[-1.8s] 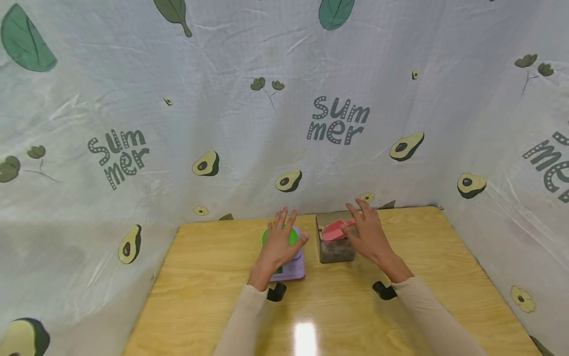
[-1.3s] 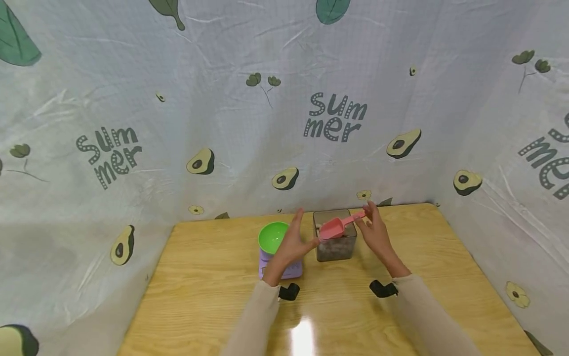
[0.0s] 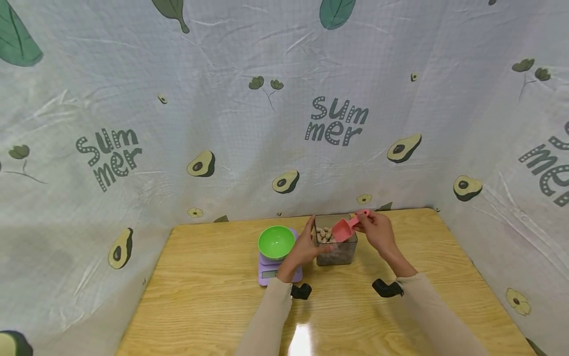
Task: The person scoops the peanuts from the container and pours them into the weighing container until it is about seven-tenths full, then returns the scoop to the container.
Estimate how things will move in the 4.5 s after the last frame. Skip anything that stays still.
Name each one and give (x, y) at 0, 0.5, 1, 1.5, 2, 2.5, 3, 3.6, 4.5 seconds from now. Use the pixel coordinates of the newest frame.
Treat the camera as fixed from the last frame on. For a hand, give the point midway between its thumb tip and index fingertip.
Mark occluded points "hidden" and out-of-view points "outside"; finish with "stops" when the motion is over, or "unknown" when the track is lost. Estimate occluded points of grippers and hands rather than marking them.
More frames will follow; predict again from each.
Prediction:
pink plastic scoop: (346, 227) (343, 223) (343, 223) (342, 227) (342, 230) (340, 230) (340, 229) (348, 224) (316, 216)
left hand: (320, 230) (320, 229) (320, 229) (322, 229) (321, 230) (321, 230) (321, 230) (318, 229) (273, 235)
right hand: (353, 213) (343, 214) (343, 213) (343, 217) (347, 220) (347, 219) (356, 218) (367, 216) (334, 207)

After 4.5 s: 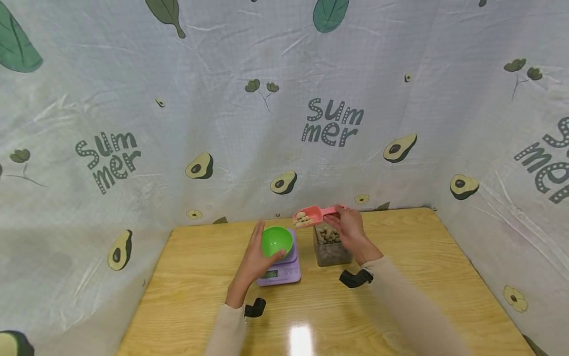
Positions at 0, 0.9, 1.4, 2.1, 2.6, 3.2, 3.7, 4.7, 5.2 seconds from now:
pink plastic scoop: (312, 216) (285, 230) (314, 218) (341, 220) (335, 223) (333, 235) (330, 227) (334, 230) (338, 228)
left hand: (271, 235) (264, 246) (270, 235) (319, 230) stops
right hand: (331, 207) (287, 219) (332, 209) (350, 206) (336, 212) (332, 227) (327, 221) (342, 215) (356, 217)

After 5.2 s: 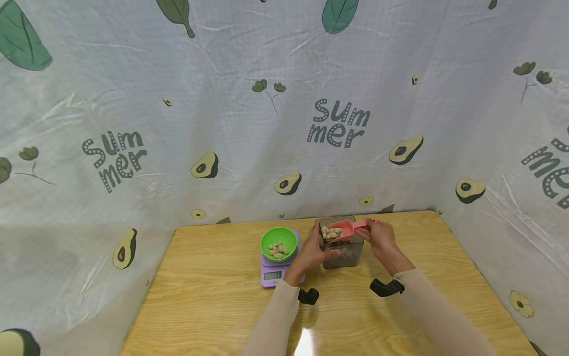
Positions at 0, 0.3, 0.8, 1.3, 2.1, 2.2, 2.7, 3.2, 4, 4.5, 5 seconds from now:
pink plastic scoop: (343, 229) (348, 228) (349, 223) (335, 218) (297, 230) (295, 230) (290, 225) (328, 221) (344, 224) (336, 234) (336, 235)
left hand: (325, 233) (325, 232) (318, 226) (297, 223) (269, 244) (269, 245) (268, 246) (282, 233) (327, 230) stops
right hand: (361, 218) (366, 220) (369, 215) (354, 210) (311, 217) (308, 217) (288, 220) (347, 212) (343, 213) (333, 224) (338, 221)

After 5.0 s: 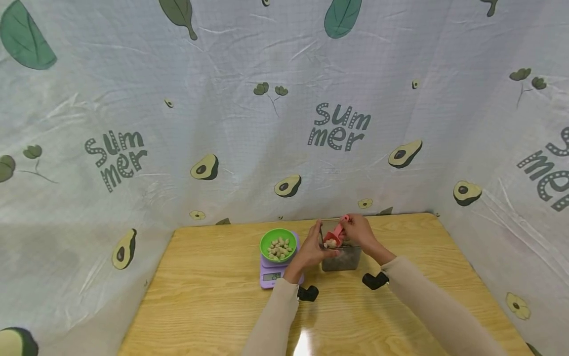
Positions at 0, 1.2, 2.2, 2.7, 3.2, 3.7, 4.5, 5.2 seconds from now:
pink plastic scoop: (335, 236) (350, 231) (329, 224) (304, 231) (293, 233) (295, 231) (348, 222) (347, 236)
right hand: (337, 222) (370, 223) (349, 216) (321, 219) (303, 221) (304, 220) (361, 210) (346, 224)

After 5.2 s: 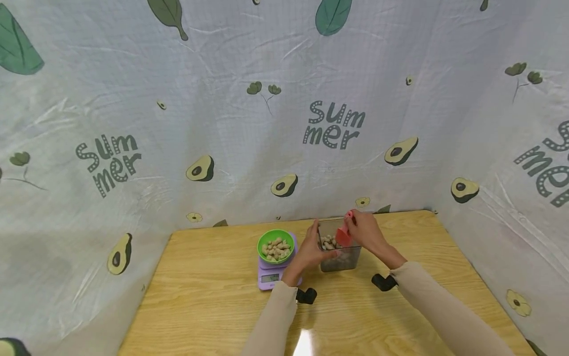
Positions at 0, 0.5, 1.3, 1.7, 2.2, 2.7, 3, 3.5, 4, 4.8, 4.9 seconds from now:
pink plastic scoop: (344, 234) (336, 238) (337, 232) (340, 230) (346, 230) (348, 223) (340, 220) (318, 221) (297, 227) (289, 226) (293, 225)
left hand: (324, 234) (325, 235) (325, 234) (325, 234) (325, 234) (320, 229) (309, 225) (278, 227) (266, 243) (266, 248) (266, 248)
right hand: (343, 222) (340, 227) (342, 220) (353, 219) (364, 222) (367, 216) (360, 212) (336, 212) (312, 217) (290, 219) (299, 215)

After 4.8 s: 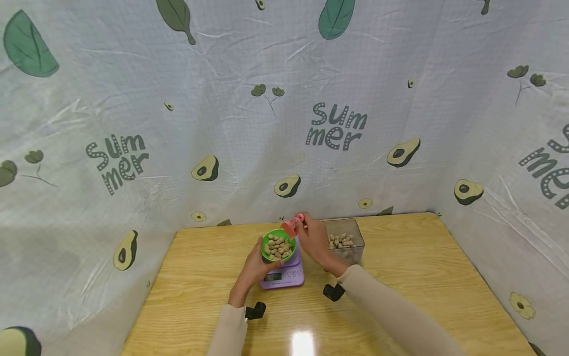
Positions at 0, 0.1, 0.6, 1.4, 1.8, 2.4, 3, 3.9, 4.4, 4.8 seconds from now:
pink plastic scoop: (292, 225) (296, 224) (335, 218) (343, 225) (335, 230) (339, 232) (339, 238) (338, 236) stops
left hand: (269, 248) (268, 248) (281, 231) (326, 234) stops
right hand: (292, 218) (301, 215) (352, 211) (342, 217) (332, 223) (339, 221) (341, 225) (344, 224) (341, 222) (346, 221)

